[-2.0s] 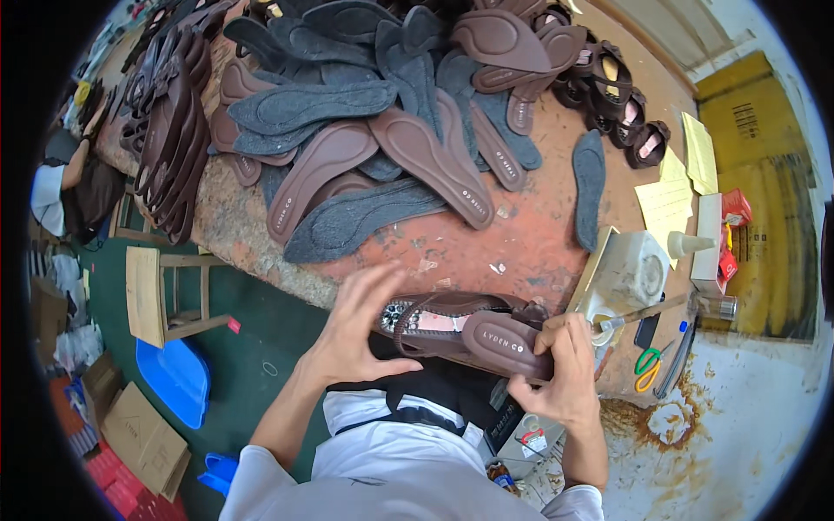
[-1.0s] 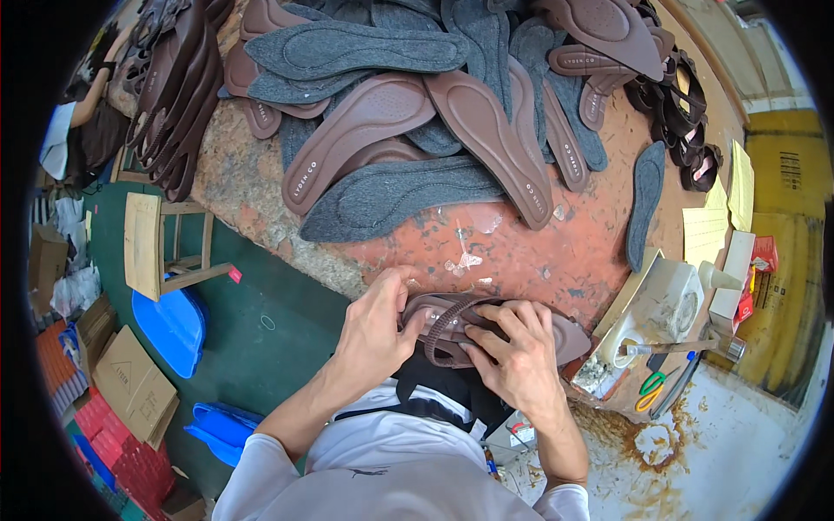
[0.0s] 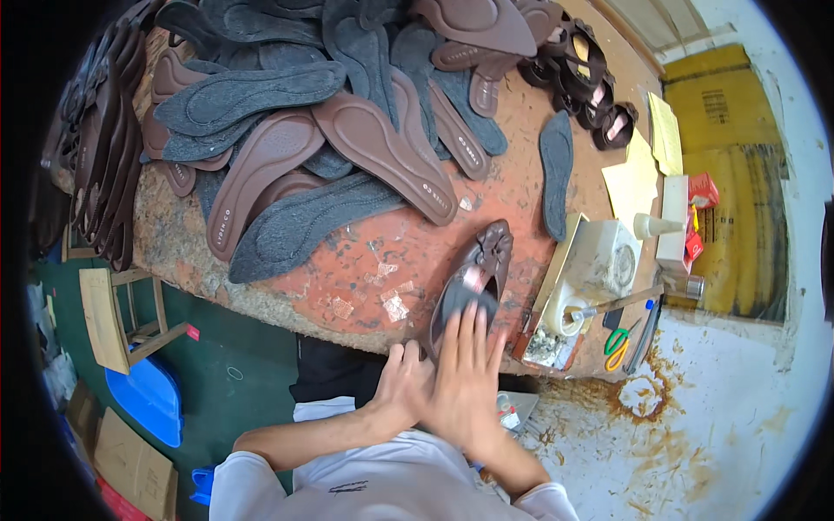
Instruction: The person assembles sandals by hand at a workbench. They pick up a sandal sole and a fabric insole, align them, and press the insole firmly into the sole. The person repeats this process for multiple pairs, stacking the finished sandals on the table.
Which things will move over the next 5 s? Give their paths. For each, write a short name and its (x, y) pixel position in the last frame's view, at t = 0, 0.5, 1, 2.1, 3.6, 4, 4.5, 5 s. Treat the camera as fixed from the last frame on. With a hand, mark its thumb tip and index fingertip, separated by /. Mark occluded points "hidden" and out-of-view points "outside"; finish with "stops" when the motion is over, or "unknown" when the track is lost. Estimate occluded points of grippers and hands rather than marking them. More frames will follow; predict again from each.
brown flat shoe with flower: (472, 289) (466, 269) (475, 265) hidden hidden hidden hidden (84, 142)
brown flat shoe with flower: (615, 125) (615, 125) (615, 125) (615, 125) (615, 125) (623, 128) (577, 211) (453, 270)
brown insole with grey underside: hidden hidden hidden hidden (461, 312) (439, 322) (473, 316) (553, 343)
brown flat shoe with flower: (596, 102) (596, 102) (596, 102) (596, 102) (596, 102) (596, 91) (534, 166) (518, 176)
left hand: (436, 383)/(434, 370) (431, 372)/(432, 361) (454, 370)/(451, 356) (82, 151)/(77, 139) (582, 136)/(614, 126) (585, 141)/(609, 116) (463, 217)/(515, 195) (394, 325)/(389, 312)
right hand: (401, 380)/(457, 315) (404, 320)/(466, 273) (415, 319)/(482, 267) (457, 208)/(458, 189) (444, 341)/(469, 328) (422, 350)/(449, 332) (443, 354)/(474, 335) (516, 377)/(552, 365)

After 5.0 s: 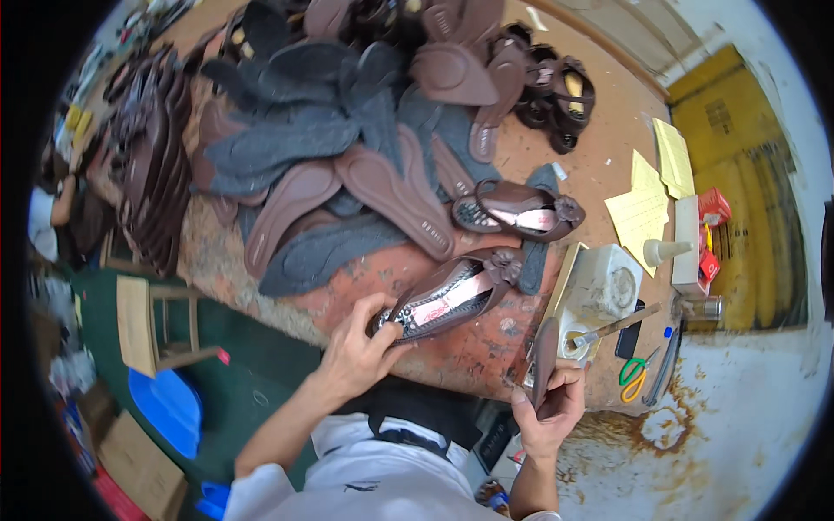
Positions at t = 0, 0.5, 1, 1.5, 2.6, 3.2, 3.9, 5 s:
brown flat shoe with flower: (450, 294) (413, 348) (405, 350) (413, 347) (471, 305) (477, 300) (100, 114) (131, 151)
brown insole with grey underside: (545, 362) (449, 351) (426, 349) (429, 347) (470, 314) (276, 231) (93, 128) hidden
brown insole with grey underside: (499, 98) (499, 98) (499, 98) (499, 98) (499, 98) (499, 98) hidden (588, 105)
left hand: (400, 346)/(394, 331) (349, 351)/(339, 320) (358, 342)/(347, 322) (364, 345)/(350, 315) (454, 407)/(453, 378) (454, 404)/(456, 384) (124, 177)/(115, 164) (485, 230)/(507, 178)
right hand: (508, 394)/(545, 384) (444, 374)/(440, 359) (421, 371)/(415, 356) (417, 376)/(417, 346) (406, 365)/(464, 314) (423, 315)/(473, 302) (460, 326)/(452, 314) (591, 132)/(593, 118)

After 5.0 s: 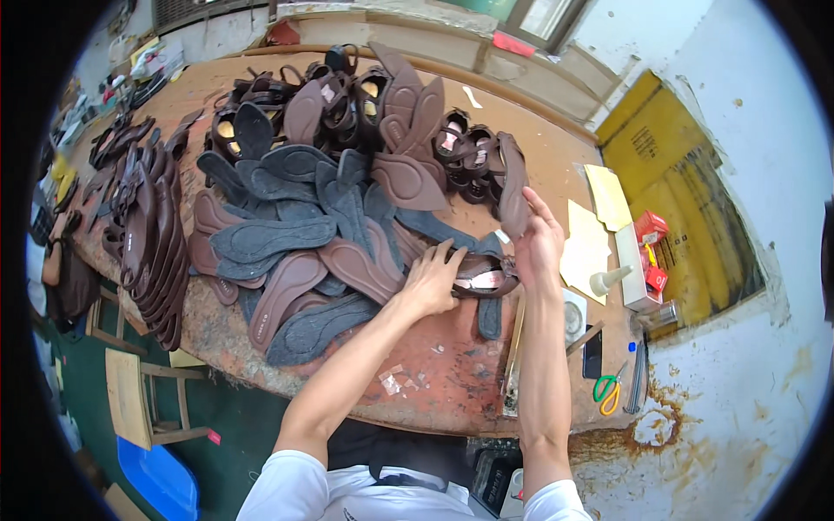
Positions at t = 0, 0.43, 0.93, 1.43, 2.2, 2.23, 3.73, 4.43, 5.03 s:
brown flat shoe with flower: (480, 276) (476, 326) (409, 399) (412, 401) (416, 403) (416, 402) (445, 363) (449, 359) (93, 168)
brown insole with grey underside: (512, 186) (576, 374) (450, 395) (421, 398) (412, 400) (413, 400) (443, 364) (225, 269) (99, 172)
left hand: (450, 297)/(461, 251) (431, 367)/(444, 332) (348, 401)/(341, 387) (352, 398)/(351, 390) (365, 408)/(358, 382) (365, 408)/(358, 382) (445, 442)/(440, 417) (458, 437)/(453, 427) (135, 233)/(122, 225)
right hand: (521, 203)/(522, 191) (611, 358)/(602, 337) (443, 421)/(440, 403) (412, 422)/(406, 408) (433, 412)/(454, 381) (434, 411)/(455, 382) (398, 423)/(444, 370) (411, 372)/(446, 355) (444, 369)/(438, 363)

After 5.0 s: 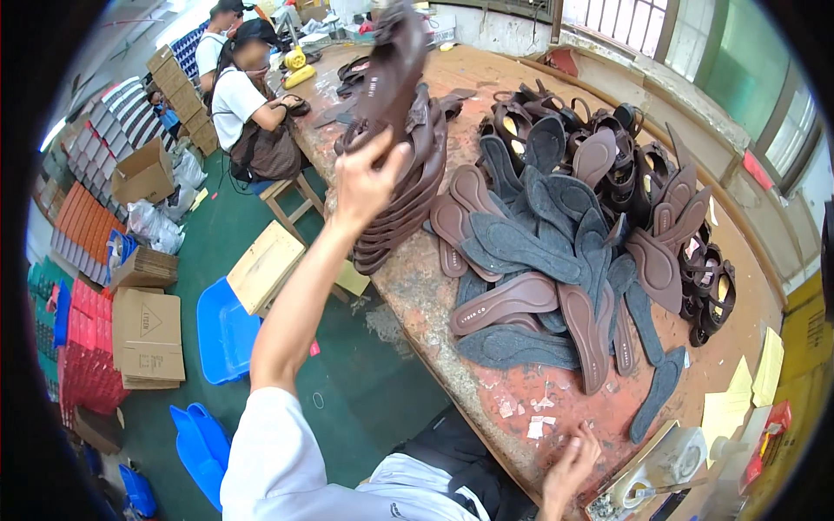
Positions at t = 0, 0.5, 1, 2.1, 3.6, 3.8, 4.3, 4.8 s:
brown flat shoe with flower: (388, 78) (391, 156) (408, 106) hidden hidden hidden hidden hidden
brown insole with grey underside: (383, 86) (386, 167) hidden hidden hidden hidden hidden hidden
stack of brown flat shoes: (397, 182) (406, 171) (417, 136) (424, 151) stops
brown flat shoe with flower: (721, 294) (721, 294) (721, 294) (721, 294) (601, 420) (609, 426) (549, 441) (545, 437)
brown insole with grey underside: hidden hidden hidden (610, 433) (636, 520) (619, 497) (584, 444) (563, 427)
brown flat shoe with flower: hidden hidden hidden (712, 271) (621, 391) stops
brown flat shoe with flower: hidden hidden hidden (688, 237) (634, 320) stops
left hand: (404, 162)/(389, 145) (395, 247)/(384, 210) (405, 172)/(393, 141) (692, 295)/(717, 267) (553, 434)/(588, 389) (562, 447)/(588, 398) (496, 414)/(498, 393) (501, 421)/(506, 400)
right hand: (579, 442)/(576, 434) (564, 445)/(569, 439) (589, 423)/(595, 419) (543, 462)/(560, 452) outside/(633, 516) (636, 514)/(631, 496) (541, 482)/(555, 469) (517, 461)/(524, 450)

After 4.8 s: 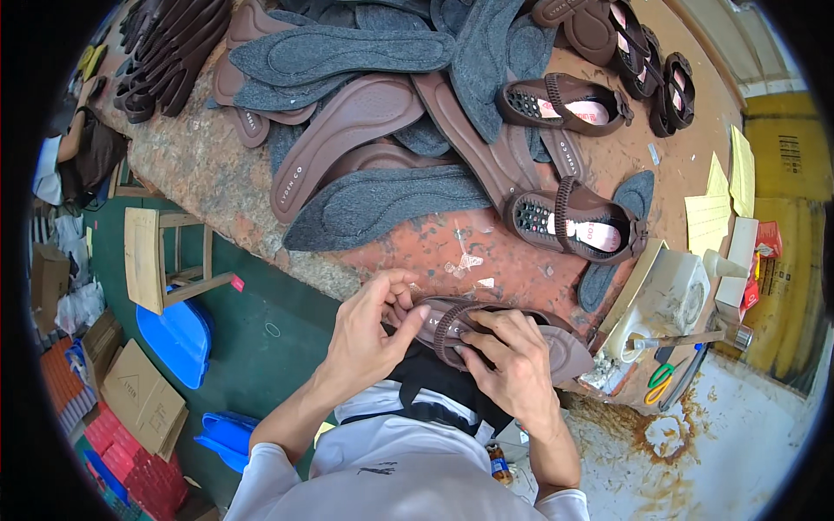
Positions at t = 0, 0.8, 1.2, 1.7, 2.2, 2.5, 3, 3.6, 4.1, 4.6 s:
brown flat shoe with flower: (485, 333) (510, 338) (569, 327) (573, 307) (574, 301) (567, 332) (162, 122) (175, 126) stops
brown insole with grey underside: (502, 339) (506, 339) (559, 360) hidden hidden hidden (159, 135) (175, 136) stops
brown flat shoe with flower: (573, 224) (573, 224) (573, 224) (573, 224) (573, 224) (573, 224) (573, 224) (573, 224) (592, 228) (508, 346)
brown insole with grey underside: hidden hidden hidden hidden hidden hidden outside outside (703, 379) (561, 403)
left hand: (419, 308)/(412, 277) (427, 325)/(442, 309) (495, 395)/(501, 377) (504, 388)/(511, 367) (515, 386)/(520, 369) (507, 404)/(517, 381) (209, 164)/(195, 140) (565, 148)/(568, 106) (539, 250)/(585, 180) (444, 353)/(473, 289)
right hand: (466, 353)/(469, 337) (505, 346)/(549, 322) (479, 396)/(536, 358) (494, 336)/(564, 305) (530, 308)/(563, 307) (534, 338)/(555, 317) (551, 4)/(563, 21) (643, 16)/(660, 18) (673, 415)/(708, 369) (548, 428)/(583, 408)

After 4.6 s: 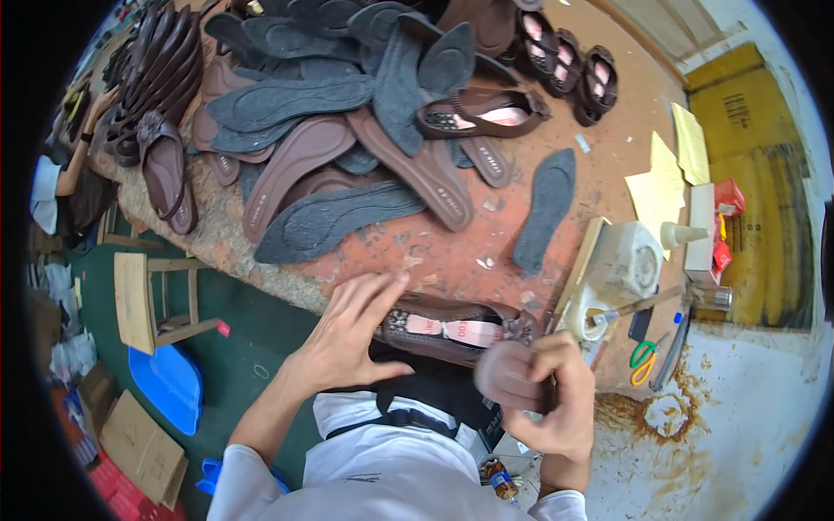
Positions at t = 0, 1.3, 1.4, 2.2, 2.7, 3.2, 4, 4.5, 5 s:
brown flat shoe with flower: (453, 330) (430, 322) (430, 323) (489, 275) (490, 272) (478, 276) (175, 166) (144, 146) (144, 146)
brown insole with grey underside: (512, 374) (417, 310) (417, 311) (488, 275) hidden hidden (177, 175) (141, 157) (141, 157)
brown insole with grey underside: hidden hidden hidden hidden hidden hidden hidden (491, 58) (508, 34)
brown insole with grey underside: hidden hidden hidden hidden hidden hidden hidden (466, 82) (442, 74)
left hand: (401, 347)/(408, 278) (377, 319)/(374, 282) (377, 319)/(374, 284) (461, 384)/(468, 353) (473, 379)/(477, 355) (476, 373)/(482, 348) (217, 221)/(200, 199) (425, 183)/(442, 107) (410, 102)/(408, 88)
right hand: (507, 403)/(534, 375) (462, 342)/(503, 318) (461, 341)/(502, 317) (413, 358)/(478, 298) (430, 303)/(491, 269) (438, 287)/(480, 268) (520, 37)/(525, 41) (499, 62)/(504, 48) (579, 33)/(577, 26)

